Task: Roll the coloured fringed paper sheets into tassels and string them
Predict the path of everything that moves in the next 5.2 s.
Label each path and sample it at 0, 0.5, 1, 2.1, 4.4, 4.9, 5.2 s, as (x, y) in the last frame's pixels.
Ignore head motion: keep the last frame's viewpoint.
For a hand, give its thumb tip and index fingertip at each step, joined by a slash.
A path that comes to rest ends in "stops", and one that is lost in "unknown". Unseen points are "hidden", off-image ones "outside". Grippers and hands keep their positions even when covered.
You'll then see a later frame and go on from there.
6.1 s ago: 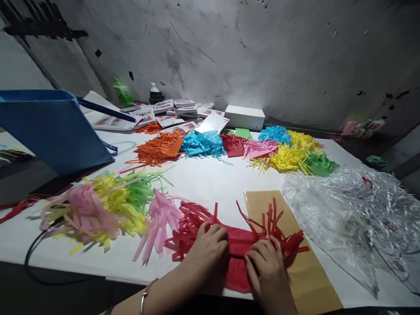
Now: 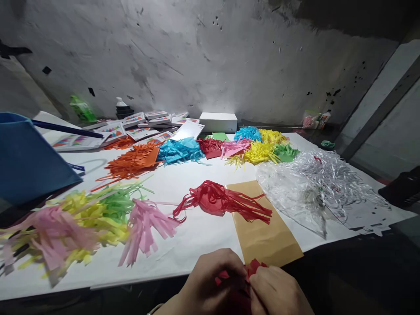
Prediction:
red fringed paper sheet: (241, 284) (245, 287) (249, 279) (243, 287) (163, 236) (132, 201) (132, 201)
red fringed paper sheet: (215, 199) (215, 199) (215, 199) (215, 199) (215, 199) (221, 206) (217, 231)
left hand: (241, 280)/(246, 284) (241, 287)/(246, 285) (243, 287)/(245, 287) (233, 283)/(240, 288) (95, 197)/(112, 194) (217, 216)/(220, 209) (178, 208)/(182, 204)
right hand: (258, 280)/(254, 300) (255, 284)/(250, 300) (258, 287)/(249, 296) (252, 286)/(248, 290) unknown

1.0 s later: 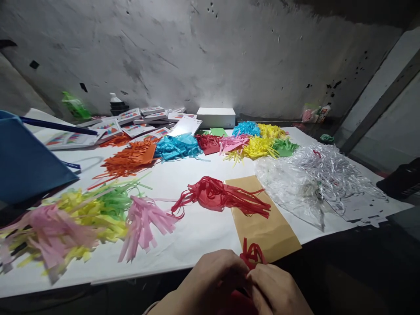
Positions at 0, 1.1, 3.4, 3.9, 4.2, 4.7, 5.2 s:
red fringed paper sheet: (248, 271) (242, 278) (162, 231) (130, 198) stops
red fringed paper sheet: (214, 194) (214, 194) (214, 194) (219, 202) (216, 226) (213, 233) (212, 230)
left hand: (242, 280)/(244, 280) (232, 276)/(238, 280) (89, 195)/(107, 191) (215, 212)/(219, 204) (177, 204)/(180, 200) (202, 249)/(207, 256) (197, 223)/(198, 229)

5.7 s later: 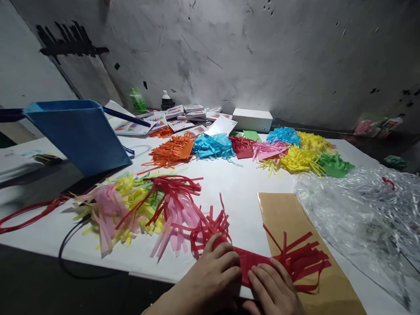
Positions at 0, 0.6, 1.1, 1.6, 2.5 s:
red fringed paper sheet: (249, 265) (246, 271) (245, 287) (247, 283) (246, 295)
left hand: (245, 288)/(242, 275) (230, 259)/(230, 266) (236, 287)/(233, 294) (238, 283)/(238, 291) (231, 289)/(233, 300)
right hand: (250, 295)/(249, 278) (264, 270)/(262, 283) (265, 300)/(255, 294) (263, 296)/(251, 285) (261, 303)/(251, 298)

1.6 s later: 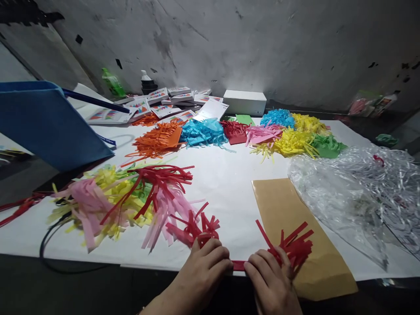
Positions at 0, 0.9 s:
red fringed paper sheet: (239, 265) (238, 276)
left hand: (231, 265)/(232, 271) (225, 270)/(227, 279)
right hand: (255, 274)/(244, 265) (253, 281)/(245, 277)

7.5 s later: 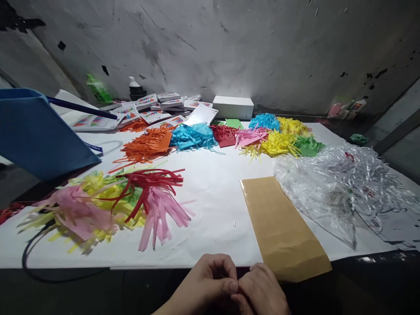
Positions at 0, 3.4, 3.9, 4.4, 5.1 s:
red fringed paper sheet: (233, 304) hidden hidden (115, 224) (115, 224)
light blue fringed paper sheet: hidden (202, 134) (209, 127) (236, 183) (214, 232)
left hand: (241, 285)/(231, 287) (215, 127)/(213, 125) (212, 110)/(211, 112) (229, 173)/(226, 185) (206, 197)/(206, 201)

